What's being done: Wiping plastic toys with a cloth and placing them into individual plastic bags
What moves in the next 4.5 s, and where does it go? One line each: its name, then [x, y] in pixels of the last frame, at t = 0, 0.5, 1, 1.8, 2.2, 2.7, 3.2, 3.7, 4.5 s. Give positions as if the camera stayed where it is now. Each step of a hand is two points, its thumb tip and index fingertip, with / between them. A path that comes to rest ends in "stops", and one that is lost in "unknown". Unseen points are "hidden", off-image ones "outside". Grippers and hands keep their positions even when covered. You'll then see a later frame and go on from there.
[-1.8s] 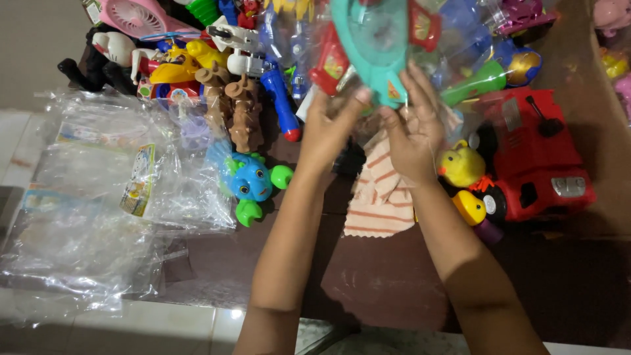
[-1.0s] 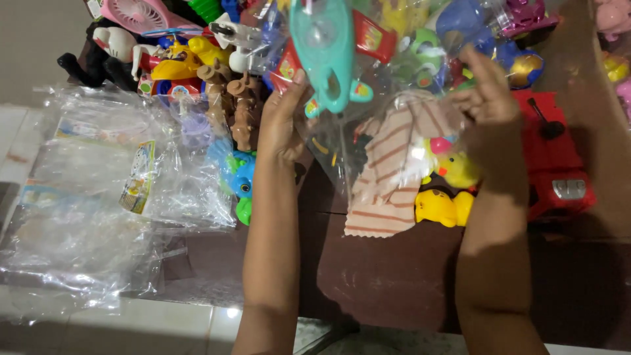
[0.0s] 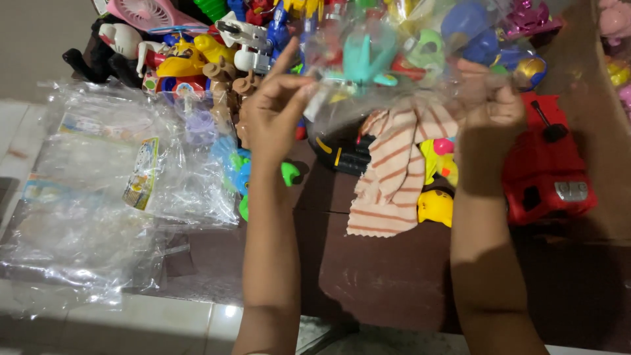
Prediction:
teal toy airplane in a clear plastic bag: [367, 59] [353, 77] [355, 73] outside outside outside hidden hidden hidden
peach striped cloth: [392, 170] [392, 170] [392, 170] [392, 170] [392, 170] [392, 170] [407, 167] [539, 115] [507, 113]
black toy gun with yellow markings: [340, 156] [340, 156] [340, 156] [340, 156] [340, 156] [340, 156] [340, 156] [383, 157] [379, 146]
left hand: [314, 86]/[314, 85] [287, 77]/[284, 99] [301, 68]/[303, 91] [354, 96]/[346, 49] [352, 98]/[350, 64] [346, 95]/[344, 67] [332, 101]/[325, 72] [363, 158]/[371, 139] [367, 161]/[350, 147]
right hand: [466, 92]/[473, 84] [471, 82]/[492, 60] [415, 111]/[407, 91] outside outside outside [408, 158]/[403, 145] outside/[619, 91] [629, 99]/[613, 92]

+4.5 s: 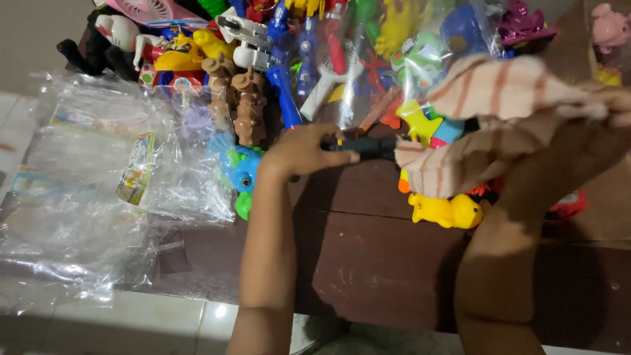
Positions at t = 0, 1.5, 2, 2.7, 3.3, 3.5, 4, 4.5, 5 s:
peach striped cloth: [488, 118] [356, 158] [373, 190] [372, 107] [367, 118] [371, 110] [365, 115] [368, 107] [362, 120]
blue toy lobster with green claws: [243, 173] [310, 155] [370, 129] [317, 105] [324, 105] [328, 115] [322, 109] [321, 117] [318, 114]
black toy gun with yellow markings: [363, 148] hidden [320, 178] stops
left hand: [351, 163]/[335, 148] [317, 137]/[295, 113] [326, 89]/[325, 101] [298, 114]/[321, 109] [316, 130]/[320, 110] [310, 130]/[321, 115] [314, 132]/[324, 118] [300, 127]/[317, 127] [305, 130]/[321, 121]
right hand: [597, 108]/[583, 101] [378, 145]/[363, 136] [385, 151]/[418, 119] [334, 174]/[338, 133] [325, 159]/[338, 124] [346, 140]/[362, 107] [337, 163]/[341, 136] [349, 147]/[353, 116] [350, 147]/[347, 139]

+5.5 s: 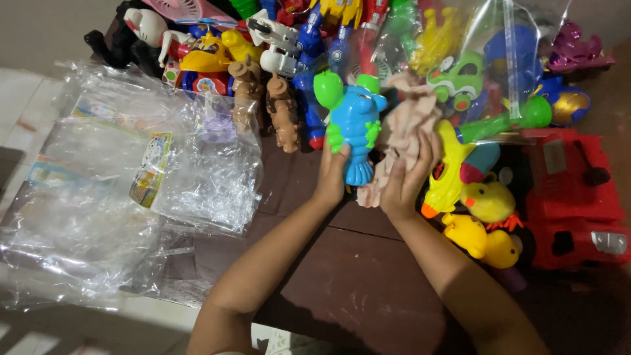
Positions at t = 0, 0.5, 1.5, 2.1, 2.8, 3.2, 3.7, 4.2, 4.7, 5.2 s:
peach striped cloth: [406, 128] [434, 104] [425, 143] [457, 152] [454, 155] [400, 165] [372, 168] [395, 129] [406, 136] [386, 173]
blue toy lobster with green claws: [353, 124] [378, 141] [374, 155] [407, 148] [411, 142] [363, 125] [341, 121] [361, 136] [345, 121] [349, 119]
left hand: [351, 147]/[339, 119] [383, 183]/[365, 128] [381, 195]/[375, 172] [386, 186]/[349, 144] [385, 179]/[375, 149] [369, 174]/[334, 131] [343, 169]/[346, 143] [372, 183]/[339, 126] [369, 165]/[327, 127] [359, 164]/[322, 128]
right hand: [401, 158]/[416, 131] [390, 145]/[410, 104] [437, 153]/[442, 124] [488, 115]/[494, 111] [500, 116]/[495, 116] [404, 156]/[393, 155] [376, 184]/[373, 164] [391, 167]/[394, 129] [413, 157]/[430, 110] [387, 183]/[387, 156]

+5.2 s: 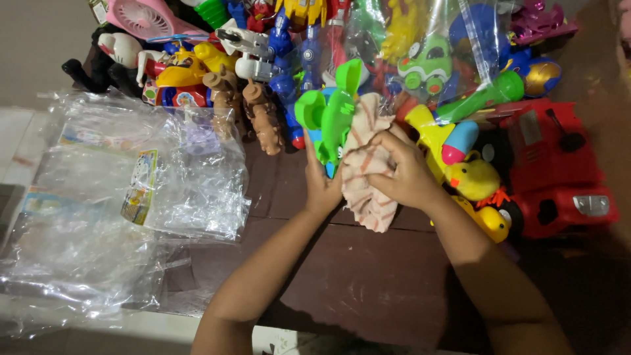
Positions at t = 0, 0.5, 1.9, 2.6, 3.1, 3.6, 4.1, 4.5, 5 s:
peach striped cloth: [369, 168] [391, 147] [425, 138] [415, 143] [434, 139] [431, 128] [429, 154] [436, 128] [433, 120]
blue toy lobster with green claws: [328, 118] [327, 118] [362, 134] [364, 129] [375, 134] [379, 140] [378, 136] [401, 162] [396, 164]
left hand: [344, 162]/[303, 130] [346, 161]/[306, 133] [365, 172]/[333, 132] [360, 165]/[334, 128] [363, 168]/[351, 137] [360, 162]/[358, 145] [362, 163]/[355, 141] [373, 176]/[378, 166] [366, 173]/[348, 141]
right hand: [372, 177]/[367, 150] [429, 120]/[416, 117] [392, 164]/[399, 171] [422, 139]/[415, 138] [392, 149]/[395, 134] [429, 127]/[415, 122] [420, 124]/[413, 116] [444, 116]/[429, 112] [452, 106]/[440, 109]

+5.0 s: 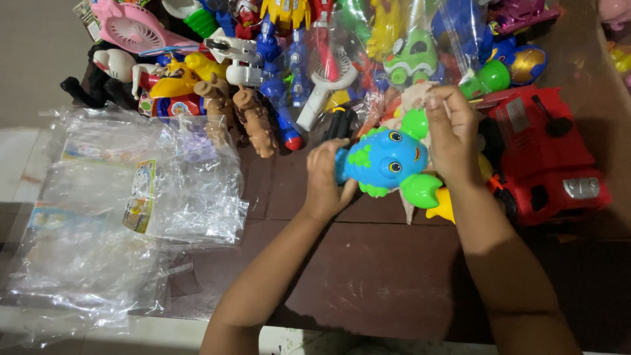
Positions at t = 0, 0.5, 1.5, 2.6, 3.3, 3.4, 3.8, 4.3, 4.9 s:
peach striped cloth: [419, 113] [381, 149] [359, 164] [365, 161] [366, 179] [363, 180] [360, 175] [352, 155] [350, 155]
blue toy lobster with green claws: [386, 160] [327, 118] [288, 113] [302, 106] [320, 120] [327, 110] [308, 119] [294, 110] [294, 108]
left hand: [358, 170]/[337, 140] [343, 162]/[329, 147] [309, 157]/[311, 137] [306, 156]/[323, 146] [343, 159]/[320, 131] [341, 154]/[334, 139] [336, 157]/[329, 141] [312, 154]/[303, 130] [334, 166]/[305, 137]
right hand: [436, 99]/[425, 102] [384, 129]/[380, 135] [337, 182]/[326, 150] [343, 168]/[337, 146] [354, 162]/[355, 144] [363, 158]/[368, 139] [361, 156]/[364, 137] [335, 173]/[327, 162] [338, 183]/[339, 183]

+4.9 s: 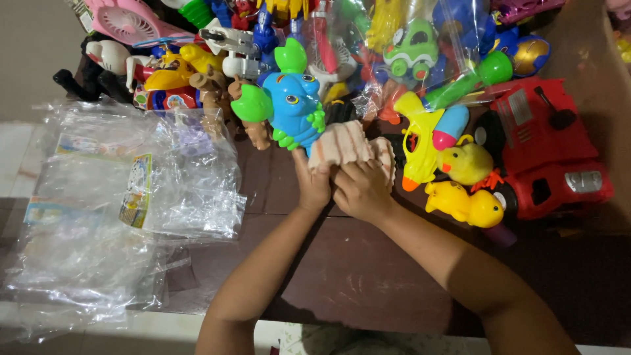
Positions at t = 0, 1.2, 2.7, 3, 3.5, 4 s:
peach striped cloth: [349, 151] [358, 157] [365, 157] [366, 158] [364, 147] [368, 152]
blue toy lobster with green claws: [293, 105] [278, 115] [326, 110] [337, 118] [318, 107] [361, 105]
left hand: [333, 162]/[304, 133] [313, 148]/[300, 130] [328, 157]/[329, 150] [335, 161]/[333, 154] [335, 156]/[315, 131] [350, 157]/[327, 120]
right hand: [338, 180]/[339, 179] [338, 171]/[329, 166] [351, 164]/[355, 135] [355, 165]/[362, 136] [330, 183]/[344, 157] [334, 184]/[347, 154]

